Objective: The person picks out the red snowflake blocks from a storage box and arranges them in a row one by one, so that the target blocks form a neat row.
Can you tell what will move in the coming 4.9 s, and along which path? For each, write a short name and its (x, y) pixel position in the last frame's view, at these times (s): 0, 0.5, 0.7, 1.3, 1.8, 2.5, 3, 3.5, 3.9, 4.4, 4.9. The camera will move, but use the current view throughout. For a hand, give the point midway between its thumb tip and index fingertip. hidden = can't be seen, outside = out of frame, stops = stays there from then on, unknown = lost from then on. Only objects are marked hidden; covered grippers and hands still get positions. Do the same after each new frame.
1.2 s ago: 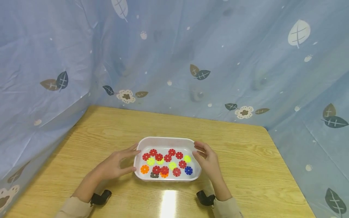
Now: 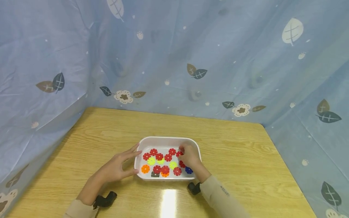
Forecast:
red snowflake block: (179, 154) (179, 155) (179, 155) (181, 150) (189, 144) (210, 146) (210, 150) stops
right hand: (180, 154) (180, 157) (180, 157) (178, 154) (191, 144) (212, 147) (212, 150) (214, 149) (211, 145) (196, 146) (180, 152)

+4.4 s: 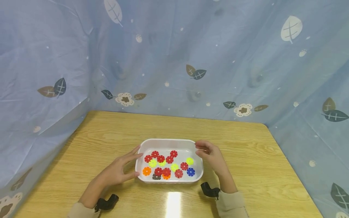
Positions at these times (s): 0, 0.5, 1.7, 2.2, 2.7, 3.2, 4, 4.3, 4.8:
red snowflake block: (184, 166) (184, 166) (182, 163) (181, 160) (178, 156) (190, 146) (220, 147) (221, 150) (219, 152)
right hand: (197, 148) (181, 154) (182, 167) (180, 165) (178, 157) (191, 147) (223, 147) (224, 150) (223, 152)

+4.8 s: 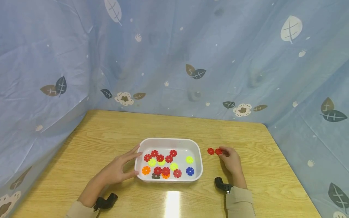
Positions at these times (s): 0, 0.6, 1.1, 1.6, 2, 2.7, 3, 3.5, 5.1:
red snowflake block: (177, 173) (177, 173) (177, 173) (177, 173) (177, 173) (177, 174) (177, 174) (176, 174) (200, 145)
right hand: (222, 152) (217, 145) (193, 152) (180, 159) (174, 164) (178, 174) (179, 176) (179, 176) (202, 146)

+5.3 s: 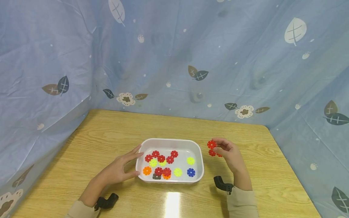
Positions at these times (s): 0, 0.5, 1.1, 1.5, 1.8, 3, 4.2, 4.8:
red snowflake block: (212, 145) (226, 149) (228, 153) stops
right hand: (214, 145) (228, 148) (231, 153) (231, 154) (232, 152) (189, 150) (165, 172) (167, 173)

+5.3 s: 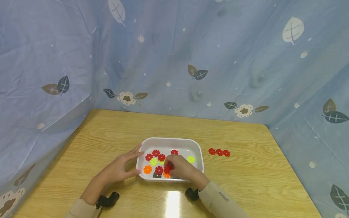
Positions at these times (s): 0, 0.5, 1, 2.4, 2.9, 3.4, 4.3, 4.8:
red snowflake block: (167, 168) (167, 166) (170, 159) (226, 143) (232, 148) (233, 150) stops
right hand: (168, 171) (167, 168) (171, 160) (228, 143) (235, 147) (237, 150) (238, 153) (238, 146)

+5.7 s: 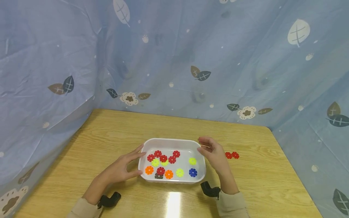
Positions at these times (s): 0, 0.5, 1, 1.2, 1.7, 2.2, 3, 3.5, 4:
red snowflake block: (176, 154) (176, 154) (176, 154) (176, 154) (177, 153) (176, 154) (179, 153) (183, 149) (200, 145)
right hand: (200, 144) (179, 146) (176, 148) (177, 150) (176, 153) (176, 158) (176, 156) (183, 150) (200, 145)

